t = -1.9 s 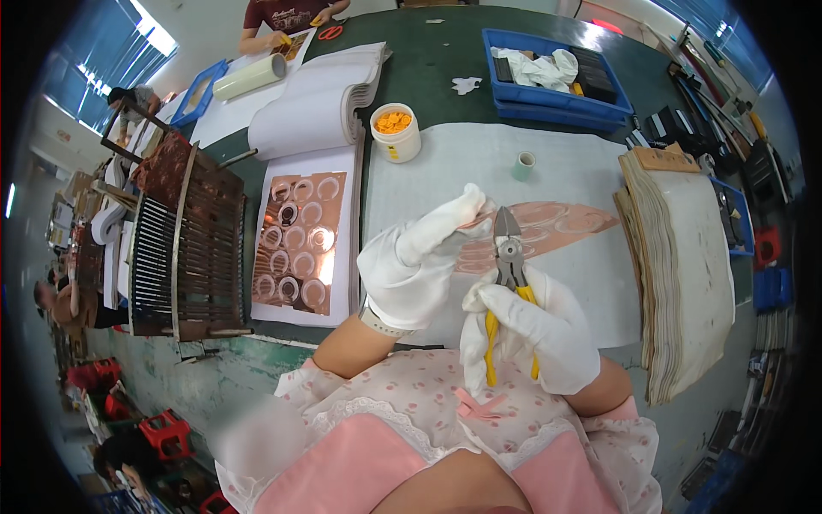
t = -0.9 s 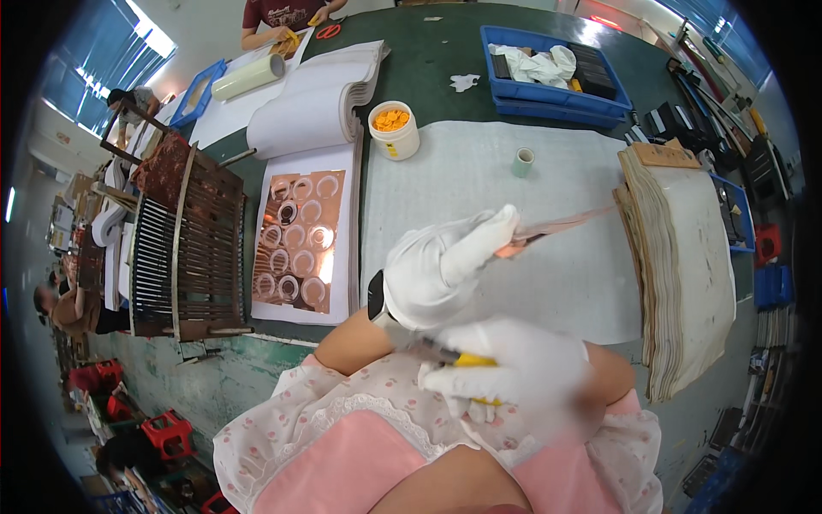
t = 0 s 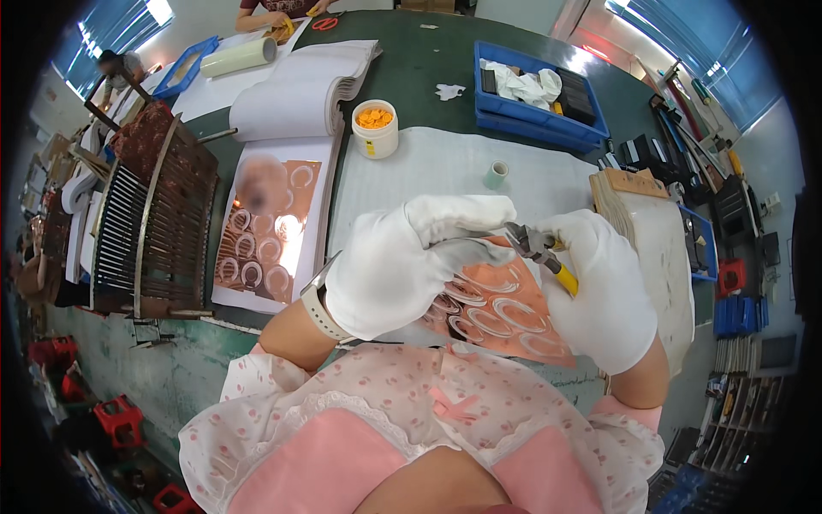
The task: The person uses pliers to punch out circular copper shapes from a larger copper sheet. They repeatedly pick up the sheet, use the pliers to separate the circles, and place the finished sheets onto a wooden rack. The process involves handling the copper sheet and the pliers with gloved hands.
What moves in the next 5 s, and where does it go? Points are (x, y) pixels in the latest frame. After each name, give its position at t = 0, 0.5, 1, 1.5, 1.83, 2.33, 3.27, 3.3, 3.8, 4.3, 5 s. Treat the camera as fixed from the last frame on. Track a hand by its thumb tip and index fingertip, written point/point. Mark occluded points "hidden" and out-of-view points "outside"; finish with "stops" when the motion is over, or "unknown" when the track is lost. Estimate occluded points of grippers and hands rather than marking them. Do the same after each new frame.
yellow-handled pliers: (545, 256) (551, 257) (550, 255) (545, 253) (546, 247) (587, 196) (605, 185) (606, 185) (544, 193) (521, 284) (515, 321)
copper sheet with embossed circles: (489, 302) (491, 298) (489, 294) (491, 286) (495, 285) (490, 274) (447, 229) (448, 228) (435, 244) (426, 250) (426, 250)
left hand: (472, 252)/(496, 220) (466, 261)/(496, 234) (450, 253)/(484, 229) (451, 248)/(480, 226) (453, 248)/(482, 226) (461, 236)/(478, 215) (337, 123)/(347, 111) (337, 124)/(347, 111) (370, 154)/(366, 143) (363, 268)/(361, 266) (447, 318)/(457, 292)
right hand: (548, 273)/(549, 237) (557, 275)/(559, 234) (569, 273)/(564, 234) (554, 271)/(564, 245) (563, 252)/(570, 240) (557, 192)/(574, 184) (570, 193)/(570, 183) (570, 192)/(570, 183) (527, 190)/(526, 194) (509, 286)/(509, 287) (503, 315)/(501, 316)

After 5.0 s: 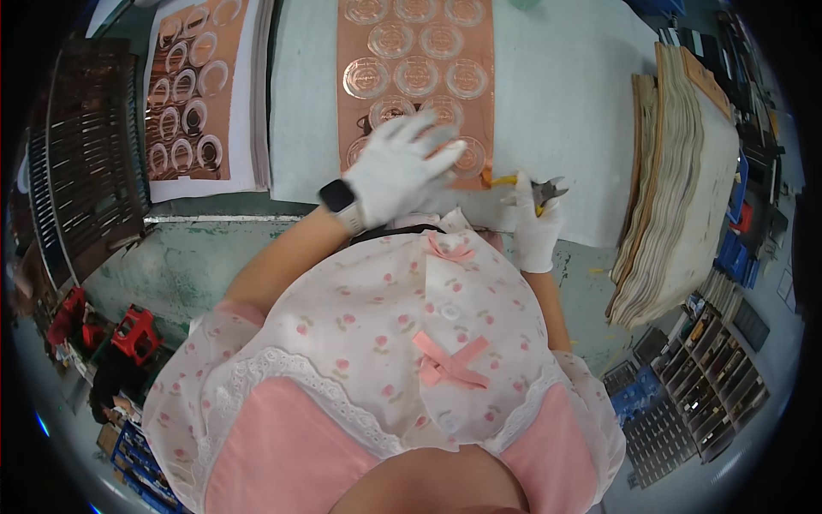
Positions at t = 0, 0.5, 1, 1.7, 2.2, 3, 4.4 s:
yellow-handled pliers: (534, 193) (509, 215) (521, 208) (522, 215) (518, 214) (503, 171) (393, 198)
left hand: (442, 176)/(459, 142) (467, 193)/(495, 155) (466, 188)/(496, 156) (466, 191)/(496, 158) (468, 189)/(496, 157) (301, 125)/(319, 140) (364, 164)/(340, 189)
right hand: (519, 181)/(516, 182) (495, 212)/(503, 206) (507, 199)/(513, 194) (503, 203)/(510, 201) (496, 201)/(504, 198) (508, 153)/(495, 161) (393, 206)/(372, 191)

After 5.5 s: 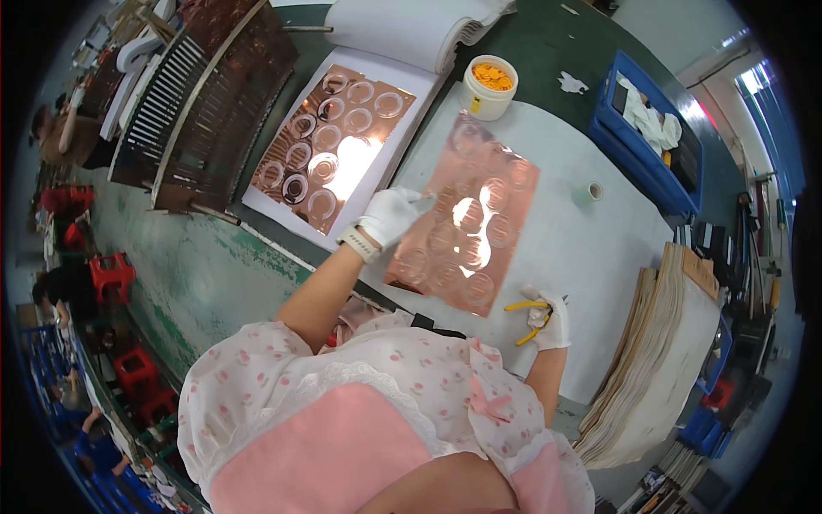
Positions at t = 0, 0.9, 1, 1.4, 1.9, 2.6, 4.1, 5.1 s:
yellow-handled pliers: (537, 315) (488, 275) (489, 273) (522, 259) (568, 297) (545, 302) (538, 304) (539, 306)
copper sheet with embossed circles: (467, 217) (435, 220) (434, 221) (456, 233) (340, 157) (321, 139) (352, 85) (352, 85)
left hand: (436, 202)/(422, 206) (382, 212)/(401, 194) (377, 213)/(401, 202) (404, 186)/(424, 189) (314, 86)/(315, 74) (389, 140)/(383, 138) (362, 13)/(333, 20) (344, 7)/(326, 17)
right hand: (546, 293)/(537, 296) (481, 255)/(481, 254) (480, 253)/(481, 254) (527, 237)/(517, 243) (598, 270)/(589, 279) (573, 271)/(565, 278) (561, 284)/(548, 289) (561, 286)/(546, 290)

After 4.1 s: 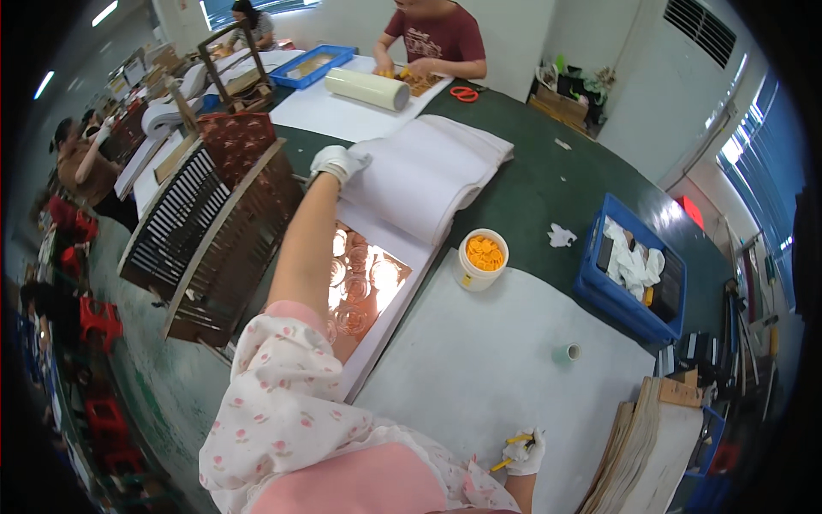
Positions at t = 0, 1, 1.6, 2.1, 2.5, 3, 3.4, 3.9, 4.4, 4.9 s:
yellow-handled pliers: (516, 447) (517, 449) (515, 449) (508, 402) (411, 333) (435, 343) (522, 215) (487, 204) (442, 191) (381, 377)
white paper sheet: (408, 180) (403, 185) (402, 188) (404, 258) (356, 320) (326, 334) (326, 303) stops
white paper sheet: hidden hidden hidden (425, 264) (377, 315) (358, 328) (428, 234) (429, 188) (392, 173) (389, 184)
left hand: (370, 160)/(342, 161) (353, 158)/(335, 164) (374, 120)/(361, 123) (412, 205)/(405, 199) (377, 271)/(380, 257) (308, 298)/(318, 286) (317, 277)/(315, 263) (403, 248)/(415, 217) (417, 198)/(411, 160) (229, 79)/(229, 75)
right hand: (539, 428)/(526, 434) (539, 430)/(525, 435) (539, 428)/(525, 432) (517, 380)/(511, 384) (402, 322)/(409, 312) (391, 311)/(399, 316) (496, 185)/(508, 183) (509, 121)/(521, 123) (430, 172)/(439, 176) (367, 359)/(367, 365)

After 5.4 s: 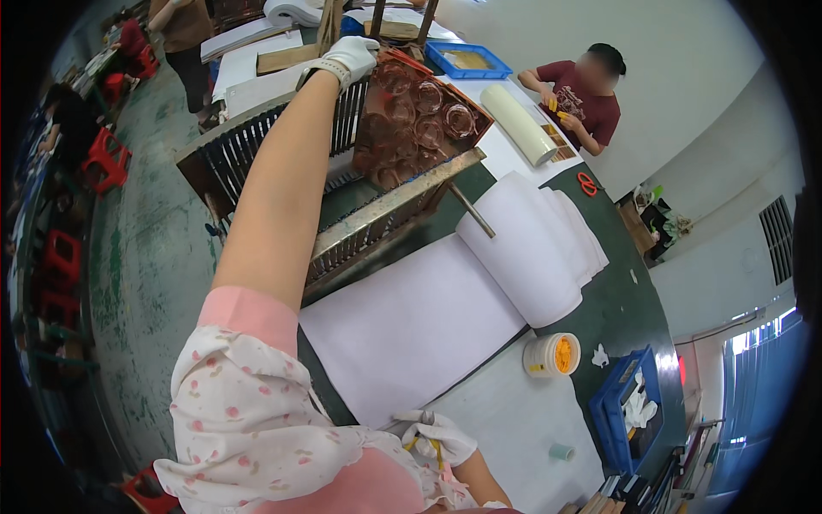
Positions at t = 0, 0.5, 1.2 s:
yellow-handled pliers: (424, 430) (434, 459) (424, 455)
left hand: (373, 60)/(378, 47) (368, 71)/(366, 58) (386, 82)/(385, 74)
right hand: (419, 428)/(399, 417) (445, 461)/(409, 439) (431, 453)/(409, 444)

